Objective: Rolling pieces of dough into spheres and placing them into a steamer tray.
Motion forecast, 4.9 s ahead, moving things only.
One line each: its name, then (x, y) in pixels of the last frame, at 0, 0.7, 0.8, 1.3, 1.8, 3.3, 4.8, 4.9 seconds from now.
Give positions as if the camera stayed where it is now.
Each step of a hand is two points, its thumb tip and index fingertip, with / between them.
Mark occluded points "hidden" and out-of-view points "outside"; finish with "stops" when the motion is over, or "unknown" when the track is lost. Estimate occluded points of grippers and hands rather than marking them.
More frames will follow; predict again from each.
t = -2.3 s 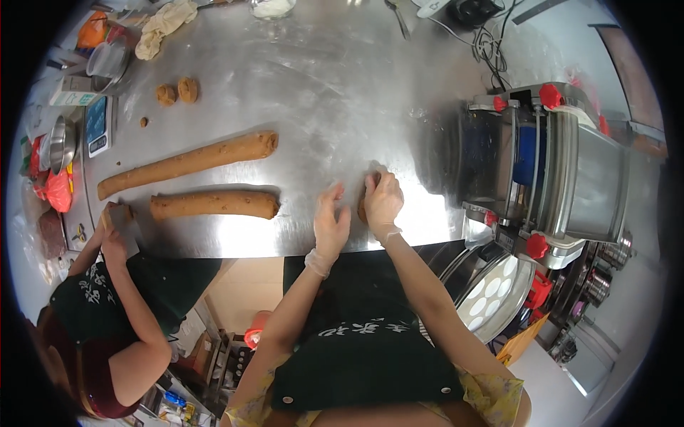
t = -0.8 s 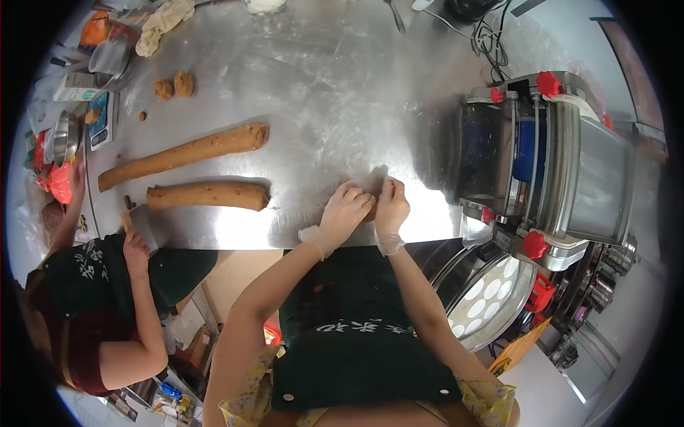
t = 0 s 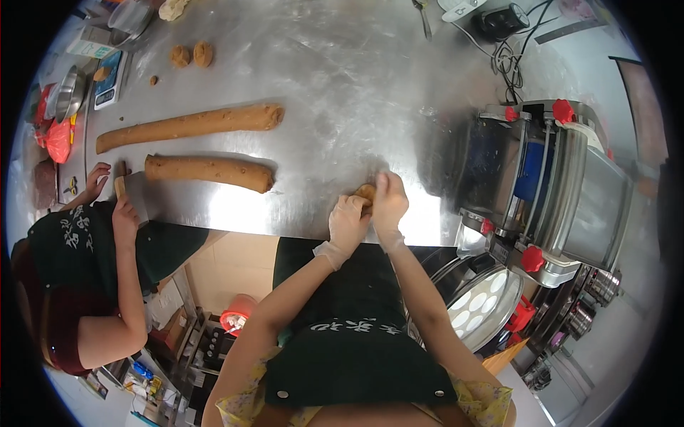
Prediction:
small brown dough ball: (366, 197) (369, 192) (370, 196) (379, 199) (377, 207) (376, 224) (365, 204) (371, 204)
left hand: (369, 219)/(367, 202) (368, 207)/(369, 198) (370, 209)/(371, 197) (375, 207)/(373, 205) (373, 225)/(381, 218) (374, 217)/(387, 214) (370, 215)/(370, 201) (372, 214)/(371, 202)
right hand: (389, 177)/(387, 176) (376, 156)/(381, 172) (378, 161)/(381, 176) (388, 175)/(390, 187) (388, 185)/(391, 193) (399, 215)/(393, 213) (369, 170)/(376, 184) (378, 166)/(381, 182)

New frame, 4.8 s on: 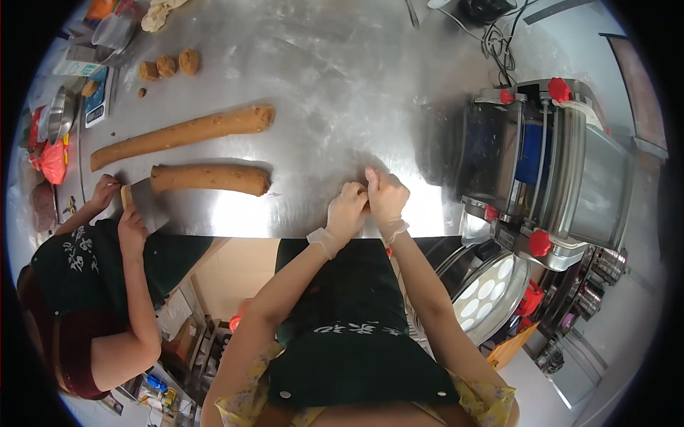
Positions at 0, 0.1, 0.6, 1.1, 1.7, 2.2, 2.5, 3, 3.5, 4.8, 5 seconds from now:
small brown dough ball: (367, 199) (373, 198) (377, 199) (384, 203) (388, 184) (383, 190) (381, 204) (381, 179) (378, 197) (394, 208) (389, 208)
left hand: (373, 210)/(372, 196) (375, 209)/(373, 196) (375, 210)/(374, 199) (380, 211)/(380, 197) (381, 196)/(391, 177) (380, 205)/(389, 184) (376, 218)/(391, 200) (375, 193)/(385, 170) (371, 209)/(384, 188) (408, 213)/(396, 174) (400, 221)/(402, 178)
right hand: (369, 164)/(377, 177) (378, 159)/(382, 175) (390, 166)/(389, 179) (397, 177)/(397, 185) (405, 160)/(402, 171) (404, 168)/(403, 176) (400, 185)/(400, 192) (403, 162)/(402, 172) (394, 179)/(393, 189) (410, 190)/(390, 174) (409, 188)/(379, 176)

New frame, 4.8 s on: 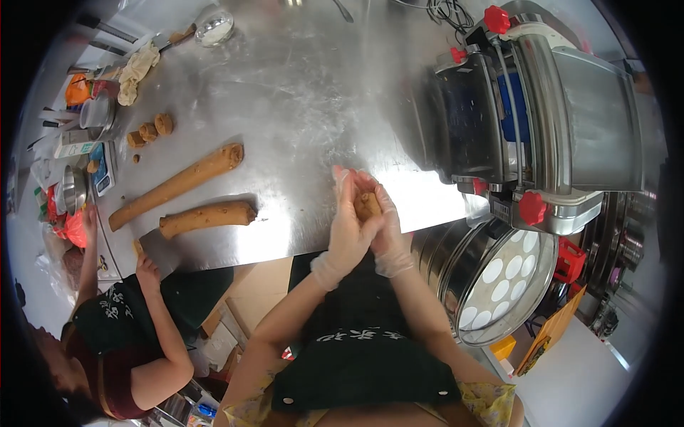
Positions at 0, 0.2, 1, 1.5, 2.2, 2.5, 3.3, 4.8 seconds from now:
small brown dough ball: (368, 207) (363, 209) (376, 210) (376, 212) (373, 207) (369, 208) (365, 203) (350, 190)
left hand: (380, 209)/(356, 174) (379, 218)/(367, 176) (389, 220)/(366, 165) (382, 201)/(377, 162) (384, 214)/(375, 175) (379, 203)/(379, 173) (371, 204)/(367, 167) (342, 219)/(333, 181)
right hand: (381, 185)/(359, 174) (377, 183)/(346, 180) (384, 178)/(350, 181) (385, 177)/(349, 182) (384, 176)/(355, 171) (379, 176)/(349, 172) (371, 175)/(341, 177) (374, 198)/(381, 171)

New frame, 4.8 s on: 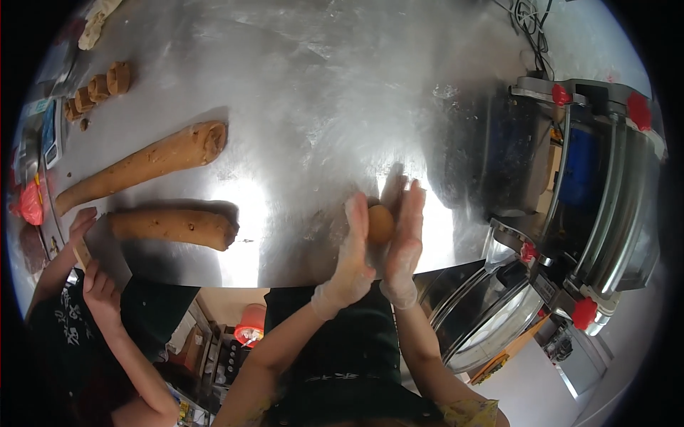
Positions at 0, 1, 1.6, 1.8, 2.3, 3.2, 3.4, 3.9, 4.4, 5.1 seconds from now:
small brown dough ball: (378, 223) (379, 229) (380, 235) (380, 235) (379, 236) (374, 240) (370, 242) (366, 242) stops
left hand: (369, 272)/(351, 200) (374, 263)/(359, 186) (377, 271)/(364, 194) (388, 242)/(370, 165) (367, 267)/(363, 204) (364, 252)/(367, 184) (355, 249)/(348, 182) (358, 261)/(358, 190) (347, 261)/(341, 197) (352, 259)/(345, 190)
right hand: (416, 248)/(416, 198) (409, 246)/(415, 176) (405, 259)/(397, 194) (399, 255)/(394, 189) (400, 232)/(399, 171) (391, 246)/(383, 188) (379, 260)/(387, 196) (384, 242)/(378, 186) (389, 252)/(393, 189) (398, 246)/(400, 183)

